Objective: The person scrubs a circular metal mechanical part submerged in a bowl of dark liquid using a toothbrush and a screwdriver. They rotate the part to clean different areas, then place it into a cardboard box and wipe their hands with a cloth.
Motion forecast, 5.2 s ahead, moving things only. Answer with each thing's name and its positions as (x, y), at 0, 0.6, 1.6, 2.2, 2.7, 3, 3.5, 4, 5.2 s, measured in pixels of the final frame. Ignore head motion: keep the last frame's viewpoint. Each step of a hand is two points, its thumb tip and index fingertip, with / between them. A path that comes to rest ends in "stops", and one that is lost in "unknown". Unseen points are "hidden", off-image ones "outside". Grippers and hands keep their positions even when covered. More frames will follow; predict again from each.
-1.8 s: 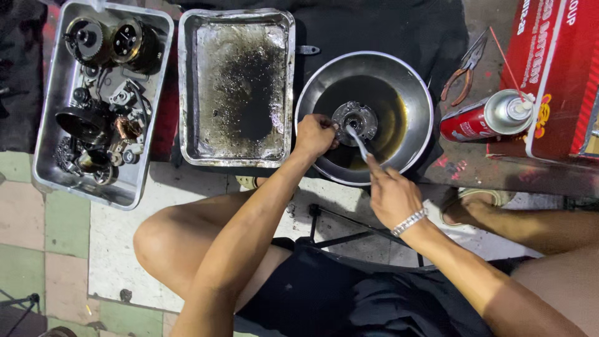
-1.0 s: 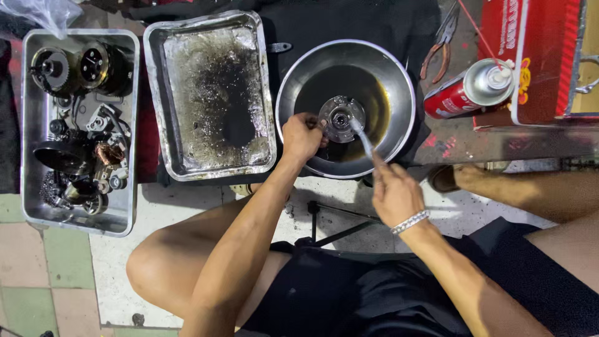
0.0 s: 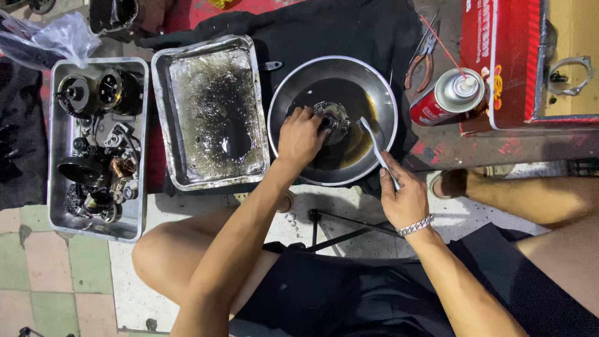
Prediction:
circular metal mechanical part: (330, 122) (327, 116) (349, 108) (334, 122) (339, 113) (329, 111) (316, 120) (321, 127) (331, 134)
left hand: (325, 131)/(320, 122) (319, 120)/(314, 117) (344, 120)/(330, 115) (335, 129)/(319, 121) (335, 115)/(326, 113) (323, 113)/(316, 118) (313, 124)/(311, 125) (314, 129)/(310, 131) (310, 141)/(310, 134)

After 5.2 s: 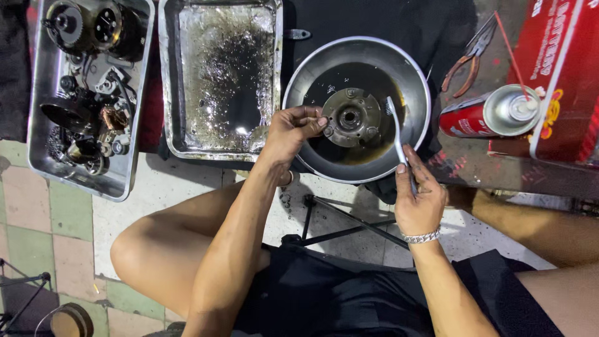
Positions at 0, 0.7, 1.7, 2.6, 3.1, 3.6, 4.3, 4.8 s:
circular metal mechanical part: (350, 118) (355, 123) (362, 127) (360, 126) (359, 124) (360, 125) (356, 124) (344, 115)
white toothbrush: (399, 139) (393, 140) (395, 121) (398, 107) (394, 105) (395, 104) (388, 103) (368, 142)
left hand: (325, 122)/(325, 114) (328, 129)/(328, 117) (335, 136)/(333, 125) (336, 142)/(333, 133) (336, 142)/(331, 133) (336, 143)/(333, 133) (334, 137)/(332, 129) (324, 126)/(322, 122)
right hand: (401, 167)/(407, 149) (397, 165)/(403, 149) (379, 147)/(386, 151) (378, 135)/(383, 146) (375, 136)/(381, 146) (378, 131)/(382, 145) (390, 117)/(385, 139) (380, 168)/(384, 170)

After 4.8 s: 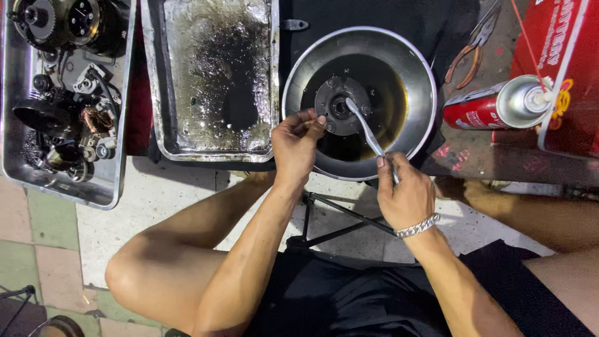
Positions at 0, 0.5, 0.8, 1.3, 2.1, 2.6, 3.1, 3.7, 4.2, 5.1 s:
circular metal mechanical part: (342, 106) (346, 62) (348, 91) (354, 114) (372, 135) (406, 110) (398, 127) (395, 131) (413, 119) (410, 121)
white toothbrush: (369, 134) (420, 114) (418, 121) (413, 120) (372, 111) (344, 105) stops
left hand: (322, 118)/(318, 114) (309, 109)/(301, 99) (332, 100)/(328, 89) (332, 113)/(327, 106) (351, 121)/(347, 115) (347, 115)/(345, 104) (386, 137)/(384, 120) (387, 139)/(386, 124) (378, 151)/(372, 138) (385, 157)/(382, 145)
right hand: (382, 160)/(385, 162) (437, 147)/(439, 150) (434, 151)/(431, 152) (428, 151)/(430, 155) (354, 173)/(383, 83) (392, 145)/(405, 74) (395, 164)/(404, 83) (395, 170)/(400, 88) (421, 134)/(413, 86) (420, 135)/(410, 85)

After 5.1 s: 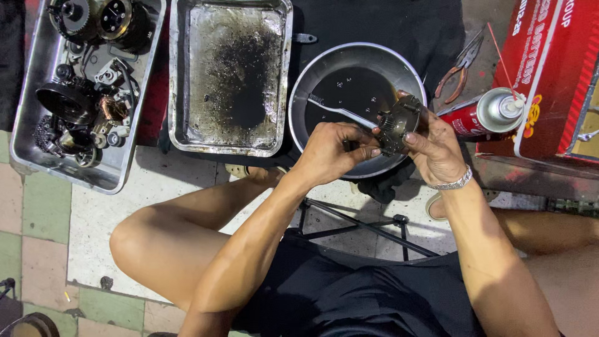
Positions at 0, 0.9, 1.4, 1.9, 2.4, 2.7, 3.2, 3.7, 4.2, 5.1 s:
circular metal mechanical part: (399, 126) (403, 132) (400, 135) (390, 138) (379, 132) (382, 132) (382, 133) (380, 132) (378, 132) (357, 111)
left hand: (377, 155)/(375, 146) (368, 132)/(362, 118) (366, 133)/(363, 129) (360, 134)/(357, 130) (362, 130)/(363, 125) (361, 132)/(364, 123) (361, 131)/(363, 126) (362, 131)/(364, 125) (354, 124)/(354, 115) (304, 79)/(305, 76)
right hand: (406, 137)/(399, 98) (441, 127)/(394, 102) (437, 129)/(385, 110) (411, 145)/(381, 117) (363, 161)/(382, 101) (364, 162)/(384, 99) (364, 163)/(385, 100) (364, 163)/(386, 98) (368, 159)/(389, 96) (339, 135)/(354, 80)

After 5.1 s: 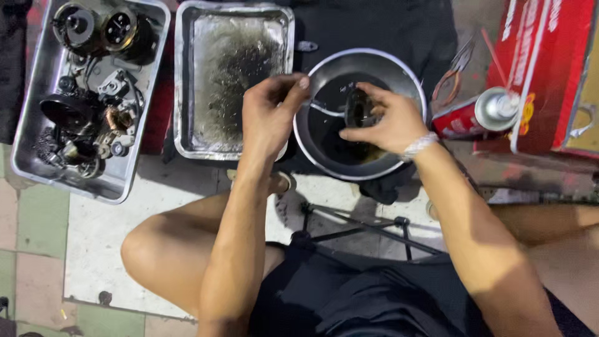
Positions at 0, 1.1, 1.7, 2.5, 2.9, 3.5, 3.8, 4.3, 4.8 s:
circular metal mechanical part: (358, 110) outside hidden hidden hidden hidden hidden hidden hidden
black cloth: (380, 188) (380, 188) (380, 188) (380, 188) (374, 205) (355, 190) (354, 184) (375, 190) (358, 197)
left hand: (307, 81)/(306, 78) (324, 113)/(316, 111) (330, 118)/(323, 114) (304, 158)/(335, 166) (383, 173)/(368, 159) (351, 151)/(358, 158) (349, 167)/(372, 162) (337, 185)/(372, 179) (390, 263)/(378, 216)
right hand: (341, 135)/(354, 81) outside (583, 44)/outside (379, 192)/(372, 192) (407, 193)/(367, 188) (366, 198)/(367, 175) (367, 161)/(368, 148) (391, 179)/(375, 173) (361, 184)/(358, 192)

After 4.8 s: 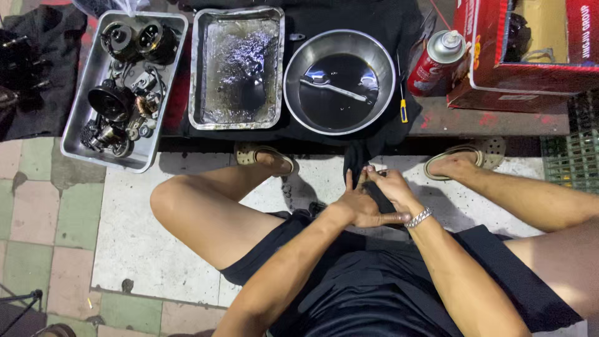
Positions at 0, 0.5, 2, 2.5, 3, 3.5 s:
black cloth: (370, 187) (369, 176) (365, 163) (348, 154) (353, 158) (364, 163)
left hand: (402, 224)/(387, 193) (382, 228)/(380, 184) (370, 157)/(351, 138) (335, 134)/(345, 142) (344, 135)/(356, 144) (348, 140)/(357, 154)
right hand: (369, 169)/(368, 180) (381, 154)/(380, 164) (384, 138)/(365, 148) (364, 201)/(367, 170) (358, 191)/(349, 168) (369, 152)/(364, 143)

